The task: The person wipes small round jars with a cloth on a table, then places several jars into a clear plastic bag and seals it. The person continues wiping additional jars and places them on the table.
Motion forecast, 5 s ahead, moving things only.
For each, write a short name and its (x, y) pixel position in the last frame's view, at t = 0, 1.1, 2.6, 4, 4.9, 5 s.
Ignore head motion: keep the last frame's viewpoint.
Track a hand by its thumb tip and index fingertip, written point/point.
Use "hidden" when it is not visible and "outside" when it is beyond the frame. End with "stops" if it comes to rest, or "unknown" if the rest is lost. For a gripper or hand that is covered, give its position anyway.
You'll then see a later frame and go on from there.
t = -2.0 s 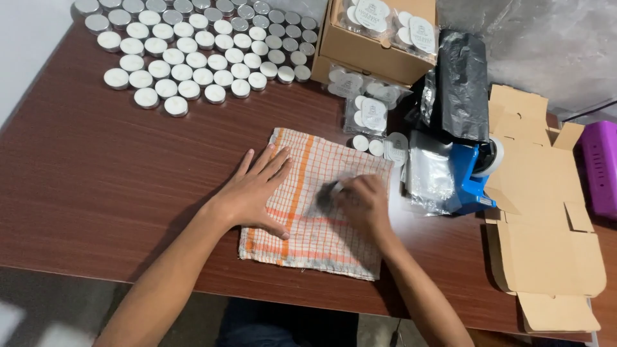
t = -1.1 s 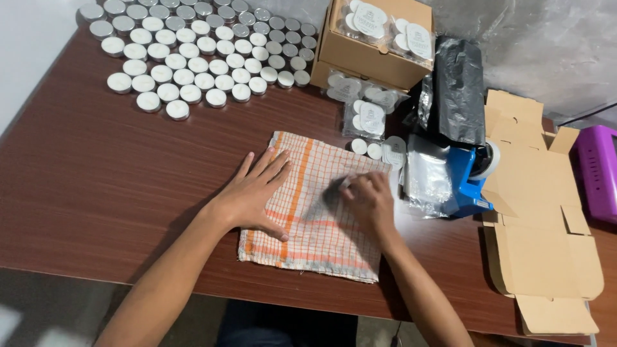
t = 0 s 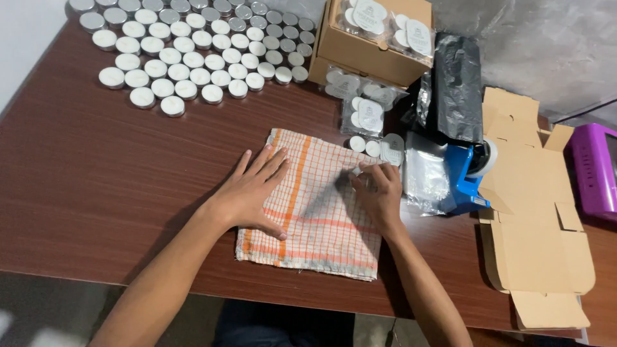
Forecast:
small round tin with white top: (358, 173) (305, 226) (355, 174) (325, 200) (309, 220) (327, 200)
right hand: (351, 177)/(360, 172) (298, 242)/(303, 235) (352, 178)/(358, 173) (316, 211)/(327, 198) (301, 232)/(306, 213) (321, 209)/(331, 192)

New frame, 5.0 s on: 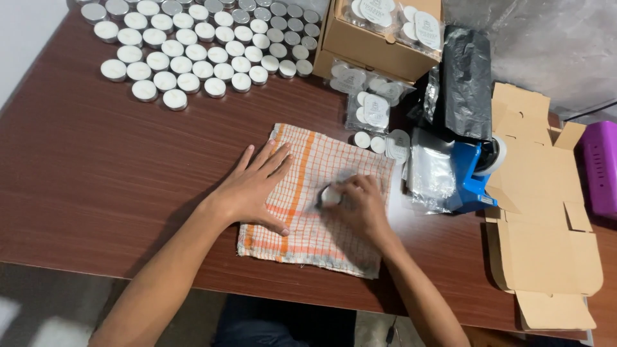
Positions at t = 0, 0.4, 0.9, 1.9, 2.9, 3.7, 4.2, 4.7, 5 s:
small round tin with white top: (331, 197) (314, 217) (320, 201) (357, 134) (348, 138) stops
small round tin with white top: (174, 99) (174, 99) (174, 99) (174, 99) (174, 99) (192, 113) (296, 163) (303, 172) (302, 171)
left hand: (290, 241)/(291, 160) (289, 241)/(292, 160) (290, 242)/(292, 160) (290, 245)/(290, 159) (293, 228)/(295, 151) (203, 124)/(187, 119) (297, 177)/(292, 144) (294, 211)/(292, 161) (288, 213)/(291, 153)
right hand: (325, 205)/(335, 188) (304, 230)/(313, 211) (313, 212)/(321, 193) (353, 140)/(362, 125) (334, 177)/(349, 178) (336, 190)/(350, 191) (335, 189)/(350, 190) (332, 185)/(335, 176) (299, 181)/(303, 162)

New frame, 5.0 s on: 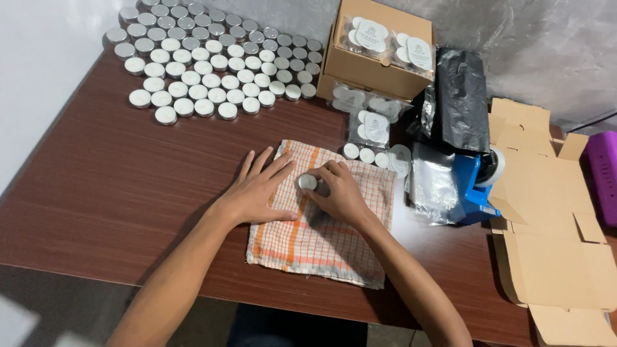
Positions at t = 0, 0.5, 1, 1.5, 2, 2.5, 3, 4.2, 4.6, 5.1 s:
small round tin with white top: (308, 182) (319, 223) (357, 184) (352, 187) (361, 218) (347, 210) (364, 189) (356, 199) (339, 213) (357, 197)
orange and white checked cloth: (322, 214) (321, 211) (318, 213) (314, 215) (333, 223) (334, 224) (330, 222) (326, 222) stops
left hand: (294, 222)/(296, 166) (300, 247)/(300, 173) (295, 256)/(296, 170) (291, 262)/(291, 172) (308, 270)/(308, 183) (314, 271)/(311, 185) (310, 272)/(308, 183) stops
right hand: (305, 193)/(308, 175) (312, 234)/(323, 218) (351, 189)/(365, 182) (345, 192)/(359, 185) (355, 224)/(369, 214) (341, 219)/(352, 206) (357, 195)/(373, 188) (349, 206)/(365, 198) (334, 220)/(346, 209) (347, 206)/(363, 196)

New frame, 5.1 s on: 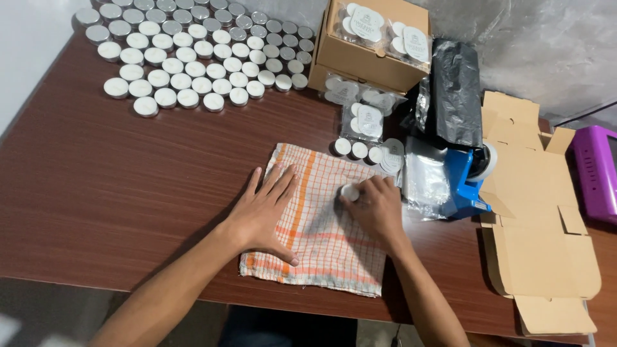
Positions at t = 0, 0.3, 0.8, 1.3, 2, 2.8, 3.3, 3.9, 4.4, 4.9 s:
small round tin with white top: (350, 194) (342, 205) (337, 206) (324, 224) (328, 214) (314, 237) (320, 235) (357, 190) (350, 194) (336, 205)
right hand: (340, 202)/(357, 192) (337, 210)/(337, 194) (326, 221)/(339, 206) (315, 234)/(325, 222) (321, 221)/(330, 215) (302, 250)/(310, 242) (311, 250)/(316, 245) (354, 193)/(362, 187) (346, 200)/(351, 195) (332, 210)/(338, 206)

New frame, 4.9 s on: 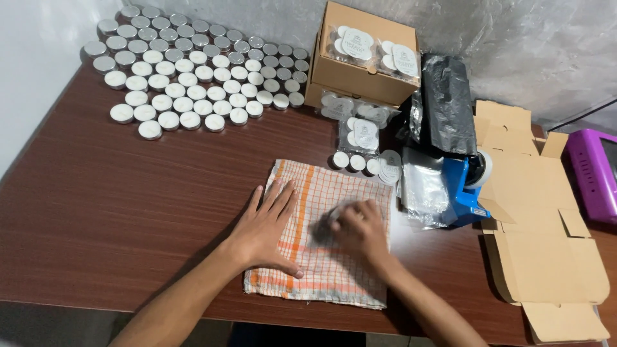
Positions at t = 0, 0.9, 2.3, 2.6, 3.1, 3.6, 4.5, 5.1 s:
small round tin with white top: (335, 218) (349, 212) (355, 201) (351, 205) (344, 213) (350, 211) (346, 207) (307, 249)
right hand: (332, 223)/(338, 219) (343, 216)/(348, 215) (348, 208)/(356, 197) (347, 215)/(353, 196) (340, 224)/(349, 203) (346, 222)/(358, 203) (341, 214)/(349, 204) (306, 256)/(314, 243)

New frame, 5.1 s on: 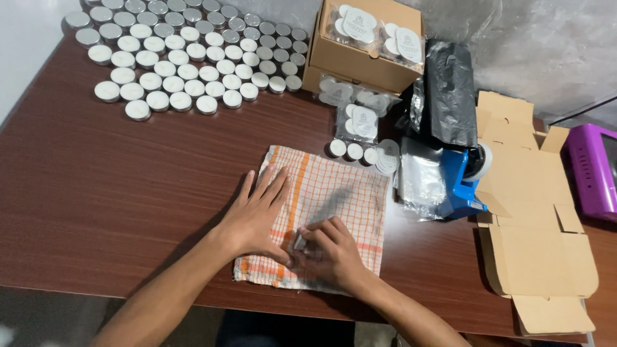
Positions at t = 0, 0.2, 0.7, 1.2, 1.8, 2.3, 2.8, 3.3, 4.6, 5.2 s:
small round tin with white top: (301, 239) (354, 186) (333, 206) (307, 233) (339, 196) (361, 182) (356, 186) (343, 197) (349, 191) (319, 222)
right hand: (300, 246)/(308, 233) (348, 195)/(361, 185) (326, 212)/(335, 200) (302, 242)/(305, 231) (332, 204)/(342, 195) (353, 190)/(365, 179) (350, 191)/(364, 182) (338, 201)/(344, 188) (343, 196)/(354, 189) (306, 233)/(316, 221)

